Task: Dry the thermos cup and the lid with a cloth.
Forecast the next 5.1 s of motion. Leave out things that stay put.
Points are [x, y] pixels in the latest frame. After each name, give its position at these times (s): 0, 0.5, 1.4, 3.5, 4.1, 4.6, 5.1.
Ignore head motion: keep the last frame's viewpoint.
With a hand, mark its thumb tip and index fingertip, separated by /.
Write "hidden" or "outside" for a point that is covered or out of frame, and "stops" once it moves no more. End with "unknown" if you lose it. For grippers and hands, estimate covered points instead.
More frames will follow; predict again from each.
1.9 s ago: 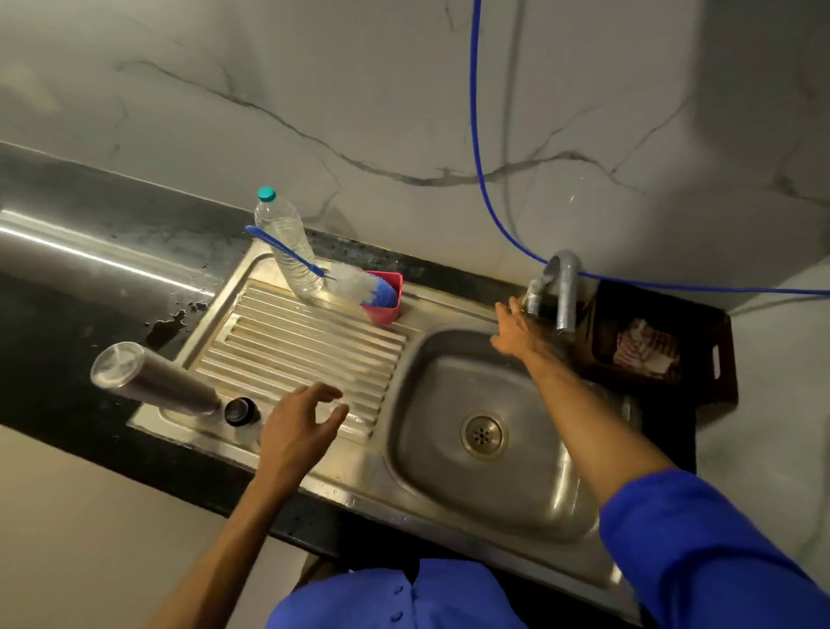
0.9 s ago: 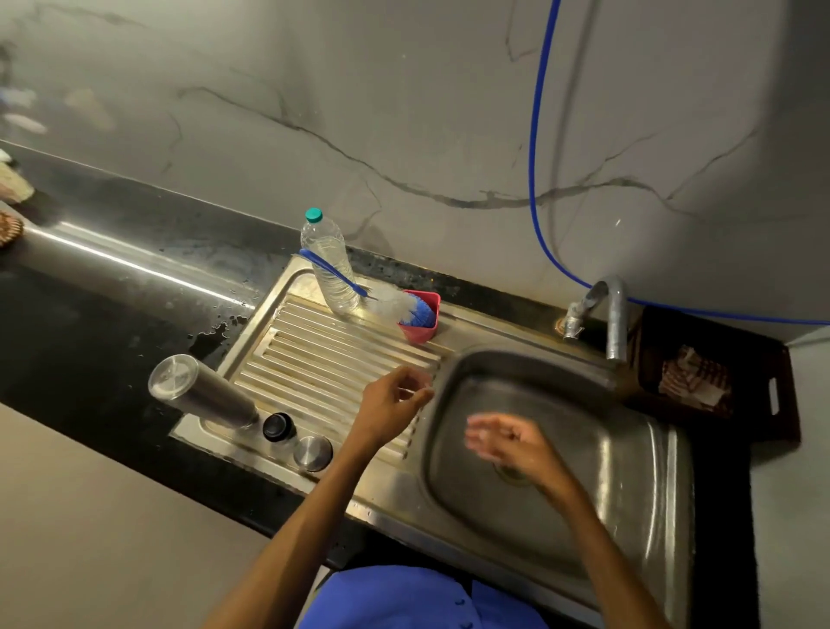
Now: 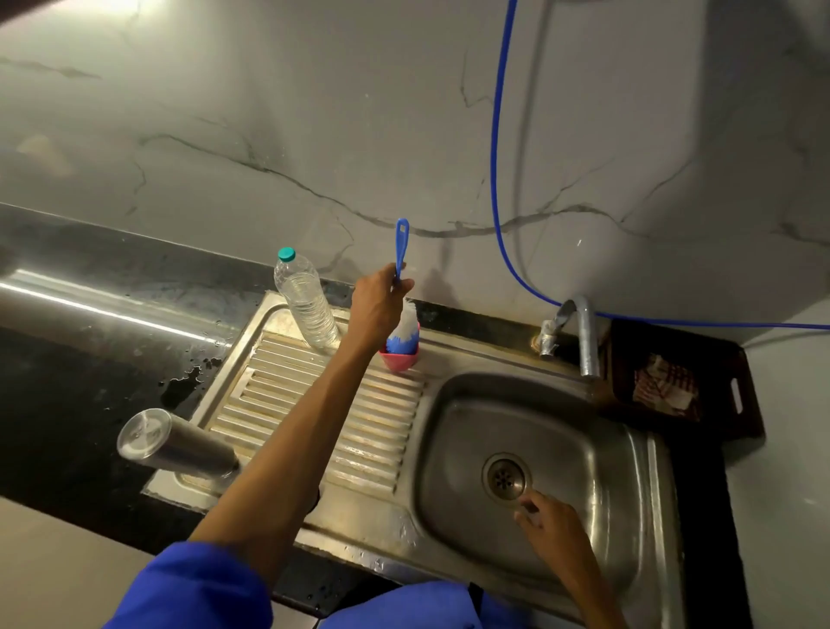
red and white checked cloth: [665, 386] [665, 386] [665, 386] [661, 386] [726, 380] [488, 490] [338, 444]
left hand: [410, 280]/[402, 271] [389, 306]/[374, 272] [431, 401]/[440, 390] [485, 475]/[473, 451] [488, 469]/[486, 452] [366, 516]/[363, 503] [120, 517]/[90, 500]
right hand: [516, 515]/[517, 504] [518, 515]/[529, 485] [516, 426]/[506, 412] [668, 395]/[693, 390] [746, 359]/[734, 355] [509, 484]/[494, 468] [362, 433]/[345, 424]

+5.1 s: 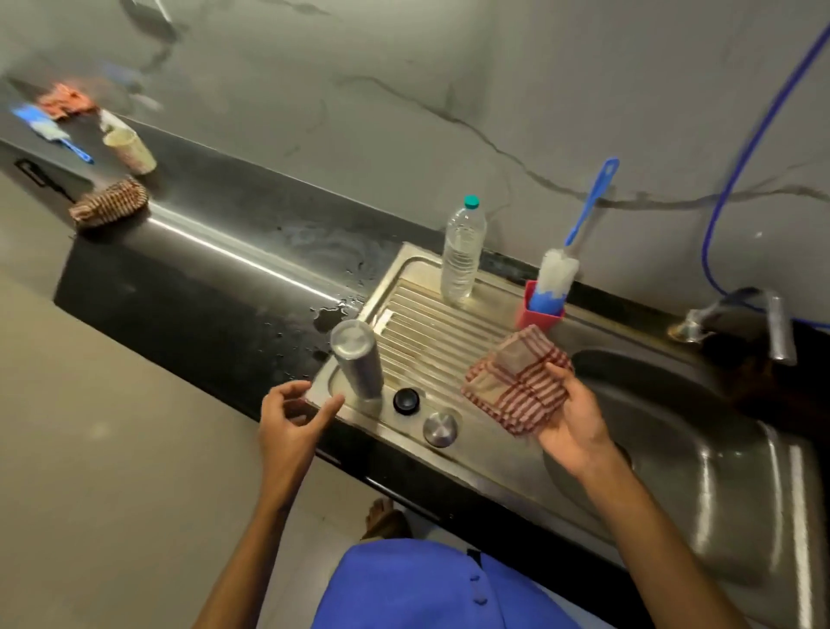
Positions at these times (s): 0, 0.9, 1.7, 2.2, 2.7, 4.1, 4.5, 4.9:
steel thermos flask: [359, 361] [668, 389] [816, 302] outside outside outside outside outside
red and white checked cloth: [519, 380] [751, 330] outside outside outside outside outside outside
left hand: [342, 402]/[313, 384] [755, 409]/[752, 352] outside unknown
right hand: [552, 372]/[525, 364] outside/[798, 310] outside unknown

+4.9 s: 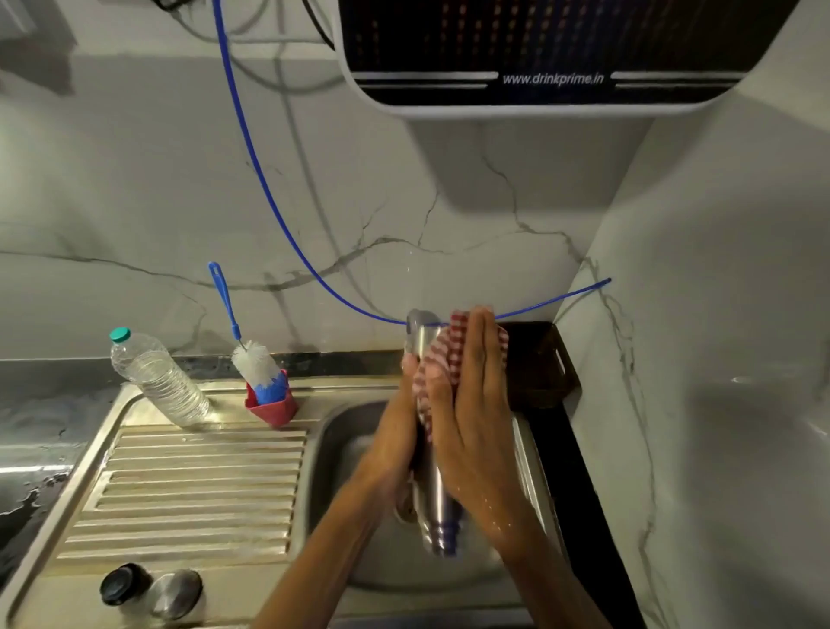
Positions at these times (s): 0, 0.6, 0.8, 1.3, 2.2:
steel thermos flask: [431, 447] [423, 448] [426, 440] [427, 442] [369, 385]
red and white checked cloth: [447, 361] [430, 368] [444, 366] [467, 383] [392, 522]
left hand: [415, 362]/[458, 370] [408, 380]/[433, 390] [388, 349]/[414, 369] [463, 390]/[437, 375] [382, 363]/[371, 337]
right hand: [439, 367]/[478, 315] [432, 365]/[453, 315] [444, 352]/[447, 313] [458, 359]/[436, 364] [389, 506]/[377, 481]

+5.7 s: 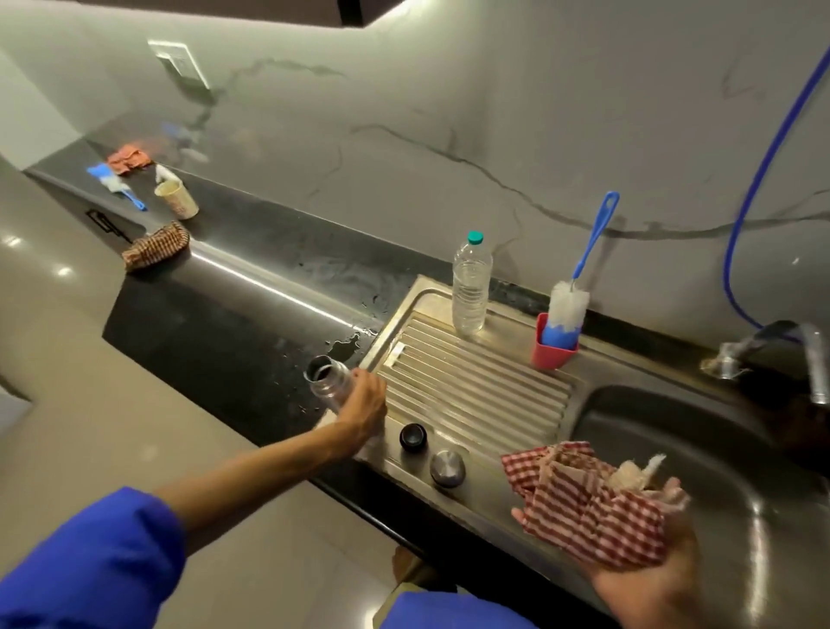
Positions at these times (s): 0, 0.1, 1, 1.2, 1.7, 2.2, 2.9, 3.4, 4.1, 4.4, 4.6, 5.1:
black thermos stopper: [412, 438] [412, 438] [486, 413] [512, 405] outside outside [776, 561] [744, 545] [416, 453] [417, 461] [421, 452] [413, 453]
steel thermos cup lid: [447, 468] [447, 468] [447, 468] [447, 468] [447, 468] [447, 468] [447, 468] [447, 468] [447, 468] [447, 468] [447, 468] [463, 477]
red and white checked cloth: hidden [561, 491] [623, 517] [693, 540] outside outside [808, 530] [762, 520] [600, 467] [572, 467] [583, 473] [682, 498]

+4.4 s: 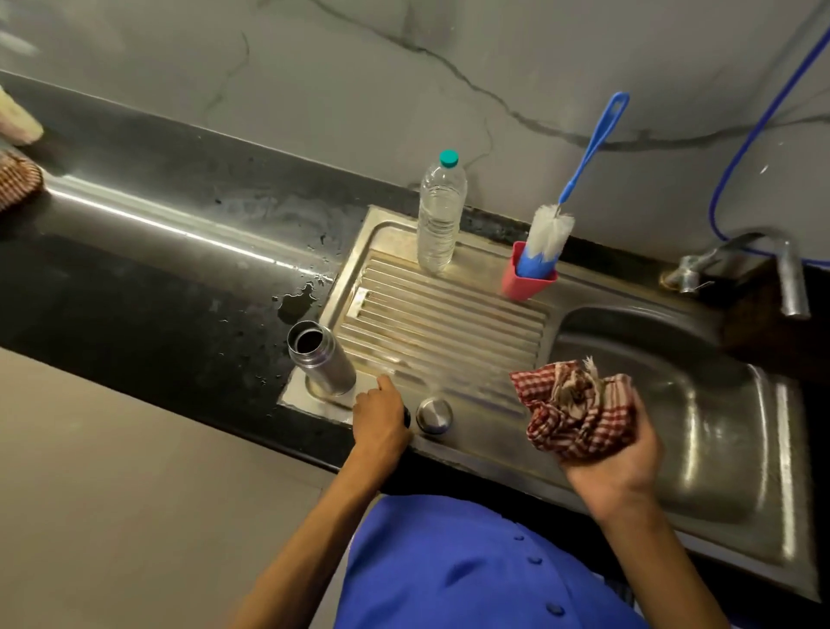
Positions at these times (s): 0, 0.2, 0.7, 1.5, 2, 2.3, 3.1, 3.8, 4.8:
steel thermos cup lid: [434, 415] [434, 415] [451, 422] outside outside outside outside [776, 450] [722, 428]
red and white checked cloth: [576, 409] [587, 413] [646, 413] [754, 490] [737, 473] [775, 470] [718, 440] [654, 459] [760, 464]
left hand: [403, 424]/[386, 394] [397, 406]/[389, 389] [459, 429]/[453, 394] outside outside outside outside outside/[808, 449] [782, 439]/[739, 435]
right hand: [633, 392]/[592, 376] [645, 399]/[607, 381] [759, 417]/[704, 394] outside outside/[824, 456] outside outside outside/[726, 426] outside

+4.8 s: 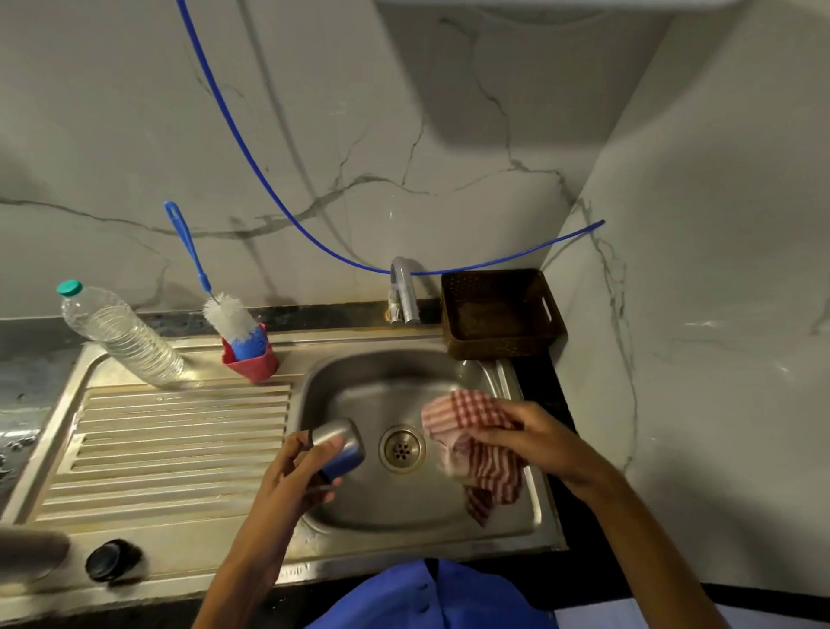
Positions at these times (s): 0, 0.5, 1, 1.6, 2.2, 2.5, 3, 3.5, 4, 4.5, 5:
steel thermos flask: [26, 554] [26, 554] [26, 554] [26, 554] [26, 554] [26, 554] [26, 554] [26, 554] [26, 554] outside outside
steel thermos cup lid: [336, 447] [349, 469] [348, 450] [376, 420] [340, 436] [319, 463] [265, 507] [127, 582] [107, 539] [144, 557] [109, 563]
red and white checked cloth: [473, 447] [461, 434] [423, 427] [438, 441] [521, 264] [495, 319] stops
left hand: [341, 442]/[340, 450] [352, 428]/[376, 438] [380, 409]/[382, 408] [397, 357]/[405, 382] [352, 376]/[367, 402] [331, 402]/[347, 427] [284, 489]/[267, 489] [132, 561]/[164, 563] outside outside outside
right hand: [477, 439]/[469, 425] [490, 423]/[462, 414] [509, 409]/[473, 411] [454, 427]/[438, 429] [523, 264]/[530, 254] [526, 368]/[536, 372] [382, 468]/[383, 468] outside/[136, 548] [117, 576]/[148, 502] [144, 594]/[161, 535] [93, 431]/[140, 377]

